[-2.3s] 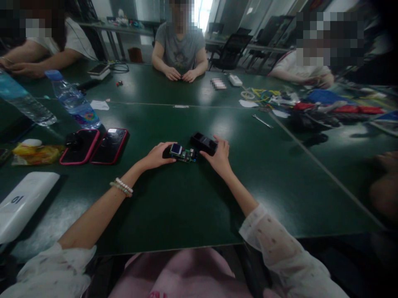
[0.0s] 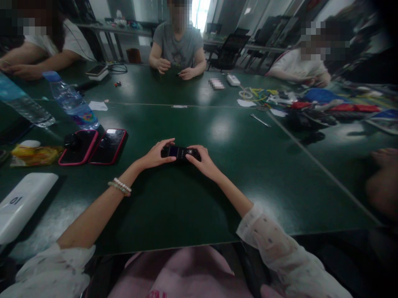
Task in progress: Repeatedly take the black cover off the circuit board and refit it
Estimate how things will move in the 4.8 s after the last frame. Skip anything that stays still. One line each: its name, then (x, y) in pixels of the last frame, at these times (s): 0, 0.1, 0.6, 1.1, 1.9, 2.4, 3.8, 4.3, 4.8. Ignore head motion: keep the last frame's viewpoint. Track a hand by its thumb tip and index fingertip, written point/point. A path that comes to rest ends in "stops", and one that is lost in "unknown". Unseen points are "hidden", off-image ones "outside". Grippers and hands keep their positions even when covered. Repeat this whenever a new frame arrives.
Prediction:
black plastic cover: (182, 153) (182, 152) (187, 148) (205, 143) (184, 151) (182, 158) stops
left hand: (176, 159)/(176, 139) (176, 159)/(175, 139) (176, 162)/(174, 141) (173, 159)/(175, 142) (176, 162)/(173, 143) (175, 153)/(176, 144) (176, 154)/(178, 150) stops
right hand: (187, 156)/(187, 150) (188, 154)/(188, 148) (188, 155)/(193, 143) (204, 147)/(212, 139) (187, 159)/(189, 144) (184, 166)/(187, 150) (187, 160)/(186, 153) (188, 159)/(187, 152) (187, 165)/(189, 150)

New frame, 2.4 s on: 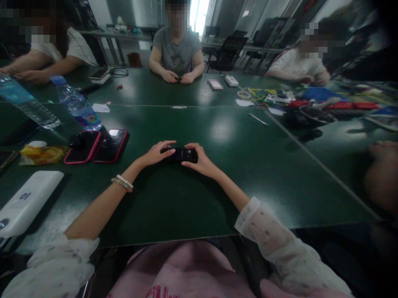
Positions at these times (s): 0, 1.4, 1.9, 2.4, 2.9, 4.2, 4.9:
black plastic cover: (182, 155) (181, 155) (182, 154) (183, 153) (183, 150) (197, 143) (186, 149)
left hand: (175, 151)/(176, 142) (175, 151)/(178, 148) (175, 150)/(177, 148) (175, 149)/(178, 147) (177, 160)/(176, 142) stops
right hand: (183, 163)/(186, 147) (186, 156)/(185, 150) (187, 156)/(186, 149) (186, 161)/(188, 147) (187, 159)/(190, 146) (199, 150)/(203, 137) (187, 157)/(189, 141)

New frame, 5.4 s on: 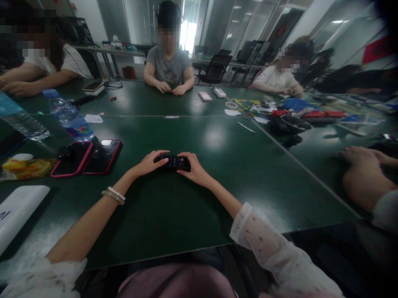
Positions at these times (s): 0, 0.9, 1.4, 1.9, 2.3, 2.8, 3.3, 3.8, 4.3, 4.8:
black plastic cover: (174, 162) (173, 161) (174, 160) (200, 145) (199, 148) (182, 149) (174, 161) (173, 164) stops
left hand: (167, 160)/(169, 152) (168, 164)/(169, 151) (168, 168)/(167, 153) (168, 167)/(168, 154) (168, 167)/(168, 154) (168, 167)/(168, 156) (169, 165)/(167, 149) (167, 160)/(169, 153) stops
right hand: (178, 171)/(178, 157) (179, 162)/(178, 158) (177, 168)/(179, 157) (199, 149)/(206, 144) (198, 149)/(207, 140) (185, 158)/(189, 142) (178, 170)/(178, 154) (175, 174)/(176, 159) (178, 167)/(178, 159) (178, 169)/(177, 160)

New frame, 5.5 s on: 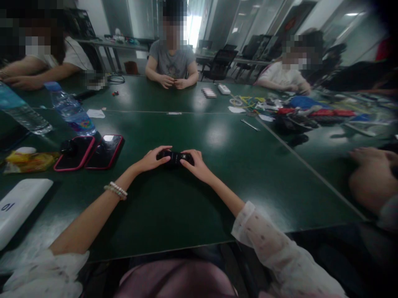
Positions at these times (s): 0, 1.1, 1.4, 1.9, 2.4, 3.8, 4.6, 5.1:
black plastic cover: (177, 158) (196, 143) (198, 146) (195, 144) (178, 156) (178, 161) (177, 160) (178, 155)
left hand: (170, 158)/(172, 147) (173, 162)/(171, 149) (173, 162)/(171, 149) (173, 163)/(171, 150) (173, 165)/(170, 147) (169, 154)/(173, 149) (169, 153)/(172, 150) (172, 161)/(170, 146)
right hand: (181, 161)/(182, 155) (196, 149)/(203, 140) (196, 151)/(208, 140) (196, 151)/(202, 139) (183, 165)/(183, 150) (182, 162)/(181, 155) (182, 160)/(181, 154) (183, 155)/(184, 151)

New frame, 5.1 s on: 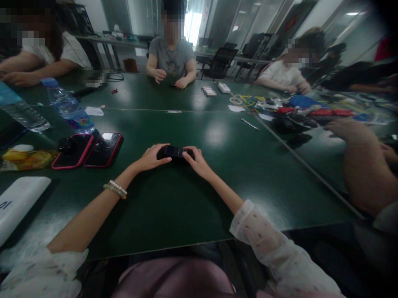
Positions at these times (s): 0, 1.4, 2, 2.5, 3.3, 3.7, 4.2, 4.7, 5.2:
black plastic cover: (178, 153) (194, 145) (179, 151) (176, 158) stops
left hand: (171, 159)/(170, 145) (171, 163)/(171, 149) (170, 162)/(168, 150) (169, 154)/(171, 148) (171, 156)/(173, 150) (170, 155)/(173, 150) (169, 154)/(172, 150) (169, 154)/(173, 149) (167, 149)/(171, 148)
right hand: (183, 154)/(183, 150) (192, 152)/(200, 139) (181, 161)/(184, 145) (182, 167)/(181, 153) (182, 161)/(180, 154) stops

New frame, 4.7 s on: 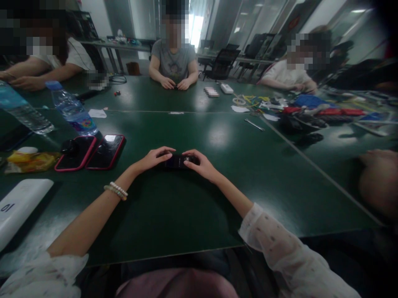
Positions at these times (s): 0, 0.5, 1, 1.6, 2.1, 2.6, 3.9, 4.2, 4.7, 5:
black plastic cover: (179, 161) (178, 160) (179, 156) (203, 139) (197, 148) (194, 143) (179, 160) (179, 160) (179, 160) (181, 156)
left hand: (172, 155)/(176, 151) (170, 151)/(174, 149) (168, 148)/(172, 150) (172, 164)/(174, 148) (172, 164)/(174, 150) (171, 162)/(174, 150) (172, 158)/(175, 152) (172, 158)/(175, 152) (172, 158)/(175, 150) (173, 164)/(174, 148)
right hand: (185, 163)/(183, 155) (183, 161)/(182, 156) (185, 156)/(185, 153) (201, 146)/(210, 136) (196, 152)/(203, 141) (194, 152)/(200, 138) (184, 163)/(185, 152) (184, 162)/(183, 154) (184, 161)/(183, 155) (185, 157)/(185, 153)

